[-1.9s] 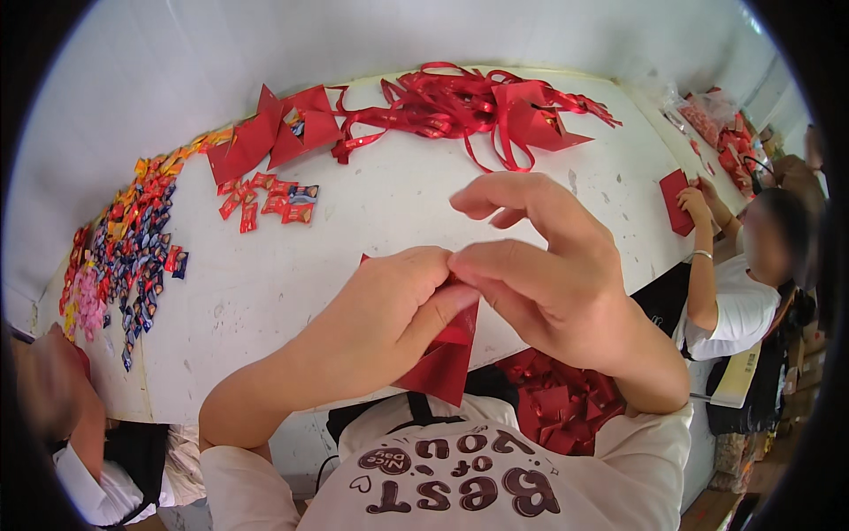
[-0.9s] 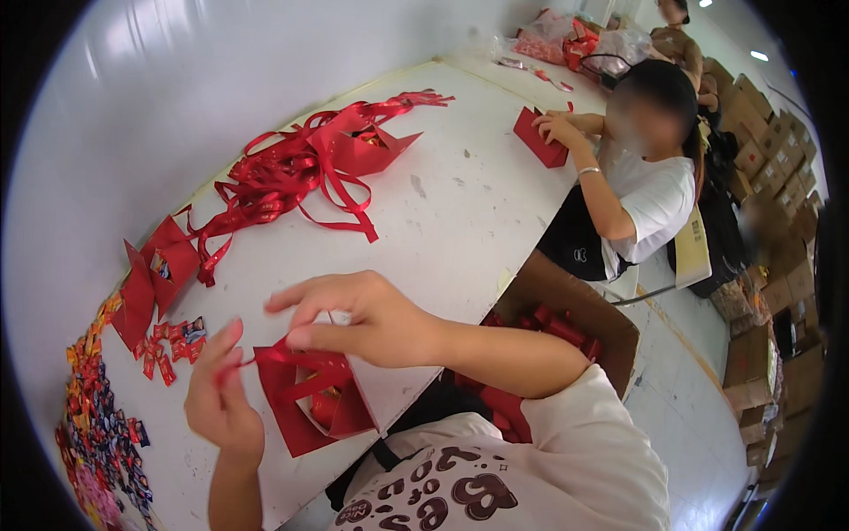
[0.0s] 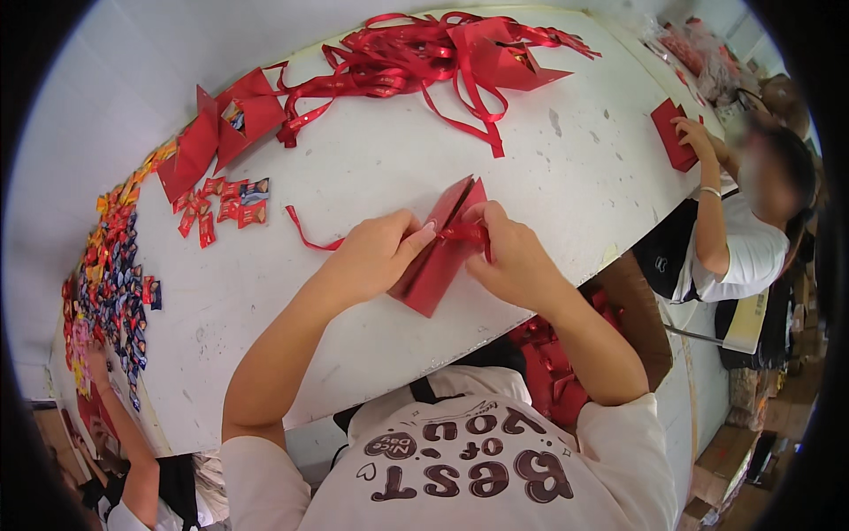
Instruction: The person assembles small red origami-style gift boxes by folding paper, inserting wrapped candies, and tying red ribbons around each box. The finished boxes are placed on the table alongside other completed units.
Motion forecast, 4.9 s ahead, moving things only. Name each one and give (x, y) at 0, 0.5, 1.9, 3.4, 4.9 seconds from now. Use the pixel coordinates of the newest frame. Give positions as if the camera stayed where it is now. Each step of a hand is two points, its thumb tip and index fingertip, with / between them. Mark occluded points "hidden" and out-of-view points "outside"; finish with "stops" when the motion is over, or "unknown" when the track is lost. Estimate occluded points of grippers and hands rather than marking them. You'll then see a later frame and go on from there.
red paper gift box: (438, 248) (429, 266) (419, 275) (420, 282) (400, 301)
red satin ribbon: (451, 235) (431, 278) (425, 257) (431, 287) (401, 303)
left hand: (419, 229)/(411, 242) (408, 317)/(414, 339) (421, 280)/(425, 272) (417, 290)/(421, 277) (346, 303)/(351, 286)
right hand: (476, 248)/(473, 235) (463, 233)/(458, 224) (441, 268)/(434, 234) (448, 290)/(445, 281) (466, 300)/(455, 265)

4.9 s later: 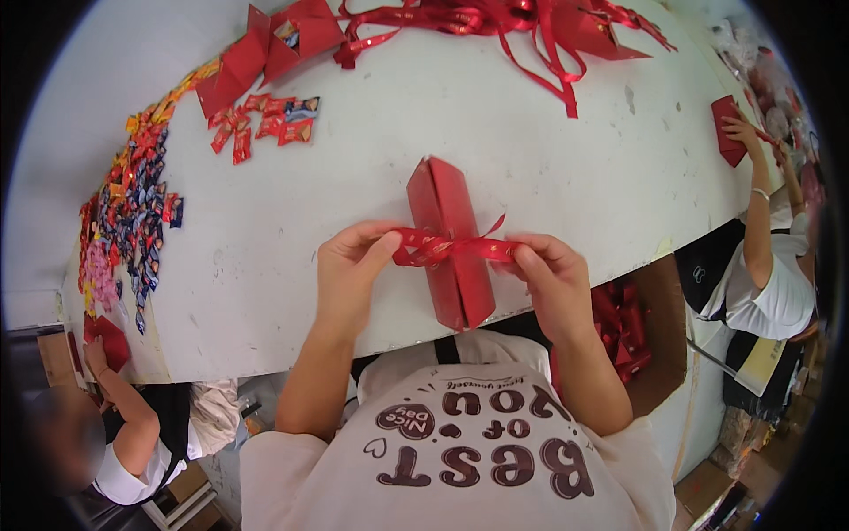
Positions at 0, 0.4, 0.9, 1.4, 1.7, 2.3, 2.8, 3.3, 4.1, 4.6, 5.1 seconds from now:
red paper gift box: (450, 244) (582, 288) hidden hidden hidden hidden hidden hidden hidden hidden hidden
red satin ribbon: (451, 247) (593, 286) hidden hidden hidden hidden hidden hidden hidden hidden hidden
red paper gift box: (233, 69) (233, 69) (233, 69) (238, 71) (207, 92) (442, 199) (448, 246) (349, 248) (373, 261) (377, 264) (411, 245)
red paper gift box: (300, 35) (300, 35) (300, 35) (299, 39) (374, 102) (663, 111) stops
red satin ribbon: hidden hidden hidden hidden hidden hidden hidden hidden outside (541, 116) (569, 222)
left hand: (388, 237)/(395, 221) (550, 337)/(559, 285) (198, 120)/(189, 119) (201, 109)/(201, 107) (153, 124)/(156, 112) (367, 132)/(376, 114) (427, 283)/(423, 239) (387, 276)/(371, 240) (408, 97)/(424, 114) (335, 186)/(335, 137) (402, 309)/(396, 247)
right hand: (526, 256)/(516, 218) (583, 340)/(608, 316) (624, 269)/(654, 252) (329, 60)/(314, 48) (473, 145)/(455, 123) (568, 278)/(553, 228) (490, 257)/(481, 214) (431, 265)/(413, 247) outside unknown

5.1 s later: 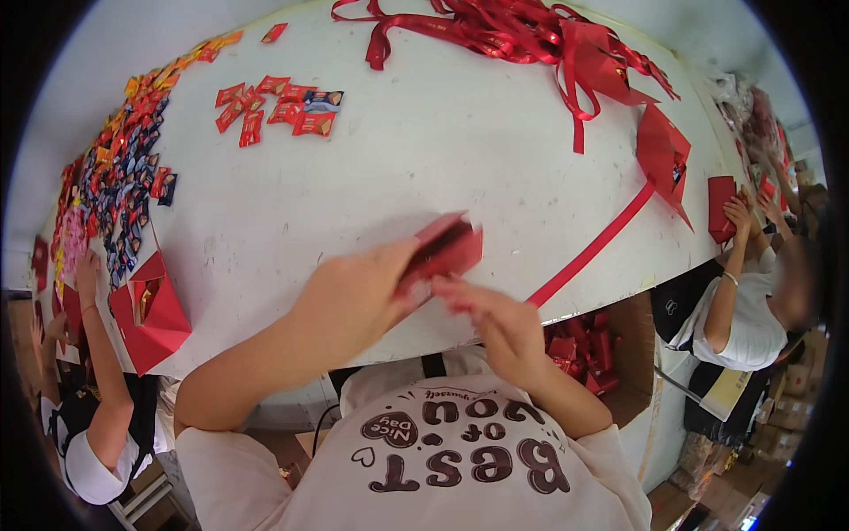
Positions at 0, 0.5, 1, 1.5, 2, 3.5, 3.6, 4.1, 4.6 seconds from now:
red paper gift box: (431, 259) (427, 260) (424, 259) (427, 259) (426, 260) (427, 300) (429, 303) (441, 305) (441, 304)
red satin ribbon: (584, 255) (554, 277) (546, 285) (545, 285) (542, 287) (564, 257) (567, 252) (460, 312) (464, 314)
left hand: (417, 322)/(416, 259) (389, 290)/(405, 256) (391, 289)/(408, 270) (392, 293)/(411, 269) (391, 297)/(411, 270) (382, 262)/(393, 248) (383, 262)/(393, 249) (385, 272)/(401, 254) (383, 276)/(396, 257)
right hand: (478, 314)/(453, 304) (457, 297)/(447, 272) (433, 293)/(432, 287) (437, 289)/(439, 282) (434, 292)/(439, 286) (419, 266)/(426, 264) (419, 269)/(424, 262) (418, 263)/(439, 244) (415, 254)/(441, 228)

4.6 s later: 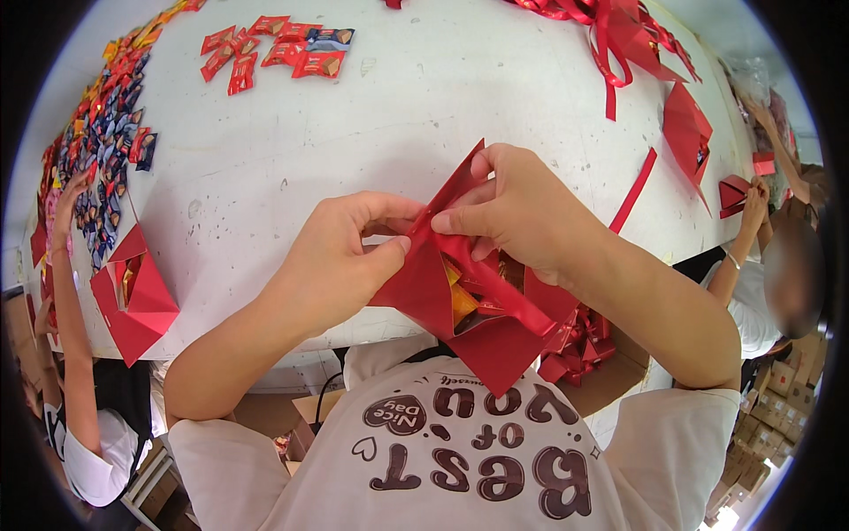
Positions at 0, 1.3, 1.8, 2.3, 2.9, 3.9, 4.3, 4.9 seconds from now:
red satin ribbon: (497, 288) (499, 279) (496, 284) (510, 284) (524, 301) (510, 286) (446, 236) (520, 282)
left hand: (406, 243)/(418, 219) (399, 247)/(416, 216) (405, 250)/(421, 218) (413, 237)/(426, 221) (398, 192)/(410, 202) (419, 235)/(418, 232) (406, 240)/(416, 209) (409, 242)/(424, 207)
right hand: (444, 218)/(472, 188) (443, 212)/(460, 190) (452, 222)/(466, 190) (448, 212)/(467, 189) (514, 216)/(521, 194) (449, 218)/(454, 236) (449, 217)/(465, 246) (442, 220)/(447, 238)

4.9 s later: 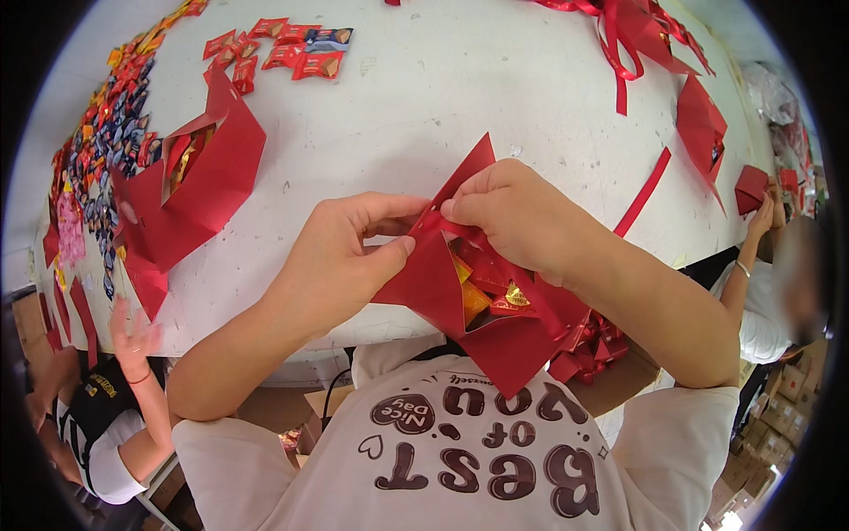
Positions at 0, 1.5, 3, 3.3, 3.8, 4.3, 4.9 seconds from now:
red paper gift box: (478, 276) (567, 326) (567, 201) (581, 210) (578, 227) (574, 225) (559, 224)
red satin ribbon: (524, 285) hidden (579, 205) (610, 230) (575, 231) (533, 290) (580, 225)
left hand: (409, 245)/(425, 208) (577, 291)/(615, 253) (325, 55)/(322, 94) (556, 210)/(553, 175) (558, 248)/(543, 261) (534, 270)/(540, 297) (556, 243)/(565, 232)
right hand: (443, 221)/(450, 239) (628, 349)/(673, 342) (684, 215)/(677, 223) (623, 266)/(637, 198) (593, 207)/(609, 216) (584, 263)/(582, 245) (588, 223)/(583, 222)

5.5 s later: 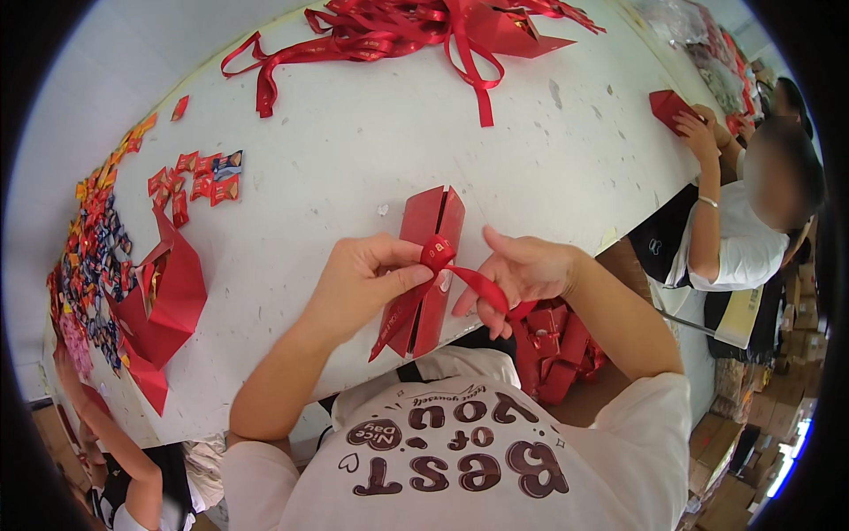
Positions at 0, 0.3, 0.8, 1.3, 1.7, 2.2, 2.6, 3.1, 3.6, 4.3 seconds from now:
red paper gift box: (423, 272) (428, 290) (425, 293) (440, 280) (444, 282) (424, 266) (422, 266) (419, 269) (413, 272) (410, 274)
red satin ribbon: (442, 262) (458, 291) (442, 284) (458, 266) (457, 273) (427, 270) (422, 271) stops
left hand: (419, 269)/(433, 259) (440, 296)/(447, 292) (424, 288)/(430, 289) (452, 269)/(453, 279) (442, 286)/(446, 277) (406, 262)/(407, 248) (376, 269)/(382, 250) (377, 275)/(376, 273) (361, 265)/(369, 257) (286, 272)/(315, 249)
right hand: (477, 277)/(469, 315) (481, 253)/(488, 262) (467, 260)/(471, 308) (476, 311)/(463, 283) (470, 299)/(481, 264) (462, 289)/(466, 283) (474, 273)/(467, 265) (462, 284)/(460, 274) (466, 280)/(460, 267) (428, 342)/(481, 258)

